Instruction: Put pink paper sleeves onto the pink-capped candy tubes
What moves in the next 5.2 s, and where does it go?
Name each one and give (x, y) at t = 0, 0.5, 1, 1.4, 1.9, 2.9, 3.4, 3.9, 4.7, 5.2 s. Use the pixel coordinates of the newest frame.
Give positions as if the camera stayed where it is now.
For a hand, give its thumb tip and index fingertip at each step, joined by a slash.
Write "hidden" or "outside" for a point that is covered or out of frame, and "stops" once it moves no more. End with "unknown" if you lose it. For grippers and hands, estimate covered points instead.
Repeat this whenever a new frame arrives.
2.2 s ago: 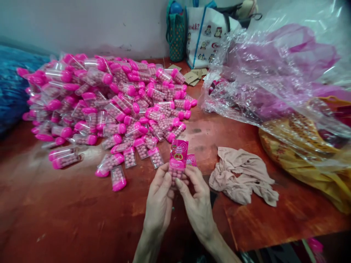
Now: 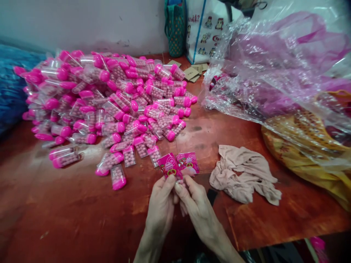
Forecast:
candy tube with pink sleeve: (172, 169) (176, 170) (170, 169) (172, 169) (171, 168) (171, 169) (73, 214) (72, 196) stops
pink-capped candy tube: (118, 177) (118, 177) (118, 177) (118, 177) (118, 177) (118, 177) (118, 177) (118, 177) (118, 177) (128, 168)
pink-capped candy tube: (112, 160) (112, 160) (112, 160) (112, 160) (112, 160) (112, 160) (112, 160) (112, 160) (112, 160) (120, 153)
left hand: (176, 177)/(183, 179) (177, 174)/(184, 177) (173, 173)/(180, 171) (172, 174)/(178, 173) (171, 171)/(176, 172) (175, 176)/(181, 180) (93, 206)/(95, 208) unknown
right hand: (179, 187)/(173, 183) (179, 185)/(180, 173) (179, 183)/(177, 170) (180, 187)/(176, 181) (182, 186)/(176, 180) (185, 188)/(182, 189) (227, 185)/(229, 176) (222, 182)/(228, 176) (219, 176)/(221, 166) (193, 165)/(195, 168)

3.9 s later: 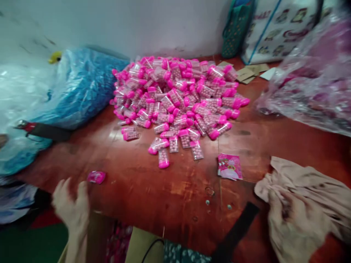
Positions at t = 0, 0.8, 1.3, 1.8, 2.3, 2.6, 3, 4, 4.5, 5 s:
pink-capped candy tube: (196, 150) (196, 150) (196, 150) (212, 144) (216, 140) stops
pink printed sleeve: (230, 167) (230, 167) (226, 164) (226, 163) (230, 164) (230, 162) (233, 163) (239, 165) (227, 167) (224, 170)
pink-capped candy tube: (163, 158) (163, 158) (171, 153) (177, 150) (183, 146) (188, 144) stops
pink-capped candy tube: (160, 144) (160, 144) (167, 139) (168, 140) stops
right hand: (271, 194)/(279, 191) (271, 185)/(274, 176) (236, 166)/(237, 171) (239, 167)/(235, 170) (247, 169)/(240, 165) (242, 168)/(236, 166) (253, 167)/(244, 170) (256, 170)/(247, 177) (233, 170)/(230, 175) (234, 172)/(229, 186)

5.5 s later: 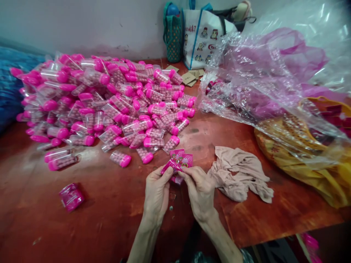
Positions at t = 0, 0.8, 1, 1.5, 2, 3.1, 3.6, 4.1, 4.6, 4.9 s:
pink-capped candy tube: (171, 144) (171, 144) (171, 144) (167, 143) hidden (165, 174) (163, 176) (165, 176) (169, 175) (166, 178)
pink printed sleeve: (173, 172) (168, 176) (156, 176) (137, 175) (137, 173) (148, 158) (149, 159) (155, 157) stops
left hand: (174, 168)/(173, 166) (168, 173)/(169, 171) (152, 170)/(150, 169) (131, 168)/(130, 166) (129, 165)/(130, 164) (152, 161)/(151, 156) (151, 164)/(162, 161) (160, 165)/(166, 161) (163, 168)/(169, 163) (162, 166)/(169, 164)
right hand: (183, 174)/(179, 174) (178, 174)/(174, 180) (169, 173)/(167, 180) (166, 148)/(175, 137) unknown

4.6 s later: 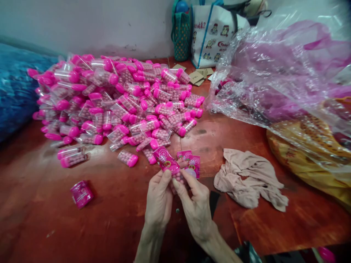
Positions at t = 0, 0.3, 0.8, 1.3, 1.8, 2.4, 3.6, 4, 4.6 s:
pink-capped candy tube: (177, 177) (174, 180) (169, 178) (171, 180) (172, 180) (173, 175) (190, 181) (192, 181) (184, 178)
pink printed sleeve: (166, 159) (165, 161) (162, 157) (162, 159) (164, 161) (163, 154) (198, 164) (195, 162) (186, 161)
left hand: (171, 170)/(177, 165) (170, 168)/(178, 166) (166, 166)/(176, 162) (166, 168)/(171, 160) (169, 172)/(175, 164) (173, 179)/(177, 172) (193, 187)/(197, 189) (190, 182)/(193, 186) (182, 178)/(186, 182)
right hand: (178, 182)/(175, 171) (175, 182)/(169, 176) (169, 187)/(166, 179) (173, 188)/(167, 183) (176, 190)/(170, 183) (183, 185)/(179, 180) (189, 170)/(191, 176) (191, 172)/(188, 177) (192, 173)/(185, 171)

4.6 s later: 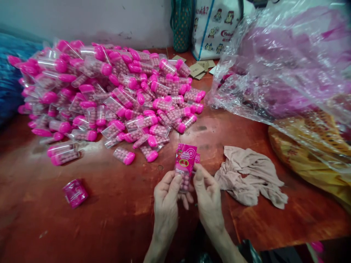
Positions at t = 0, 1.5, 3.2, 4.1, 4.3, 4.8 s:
pink-capped candy tube: (183, 178) (171, 183) (169, 178) (168, 179) (168, 177) (171, 176)
pink printed sleeve: (186, 160) (164, 166) (164, 171) (166, 172) (166, 171) (169, 171)
left hand: (182, 178)/(185, 182) (168, 171)/(176, 169) unknown
right hand: (192, 172)/(185, 170) (176, 189)/(171, 199) (174, 190)/(168, 189) (170, 193)/(166, 201) (171, 192)/(167, 199) (175, 189)/(172, 196)

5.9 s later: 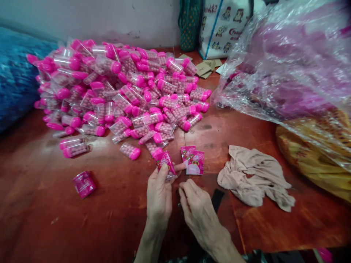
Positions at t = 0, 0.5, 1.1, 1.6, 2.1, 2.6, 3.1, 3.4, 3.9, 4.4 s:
pink-capped candy tube: (167, 167) (172, 168) (173, 168) (90, 187) (91, 186) stops
pink printed sleeve: (166, 164) (171, 166) (172, 166) (90, 187) (91, 186) stops
pink printed sleeve: (195, 163) (195, 163) (195, 163) (196, 162) (191, 164) (191, 164) (191, 164) (190, 163) (202, 163) (206, 161)
left hand: (170, 165)/(175, 166) (174, 168)/(180, 169) (180, 171)/(181, 166) (101, 188)/(93, 188) (122, 177)/(112, 169) (234, 184)/(238, 183) (197, 179)/(200, 169) (176, 168)/(175, 161) (186, 164)/(188, 156) (189, 166)/(192, 158)
right hand: (184, 190)/(177, 193) (182, 180)/(175, 183) (183, 178)/(179, 183) (200, 167)/(205, 164) (210, 170)/(213, 168) (244, 183)/(238, 180) (224, 174)/(225, 170) (197, 166)/(201, 168) (208, 166)/(208, 166) (212, 165)/(211, 161)

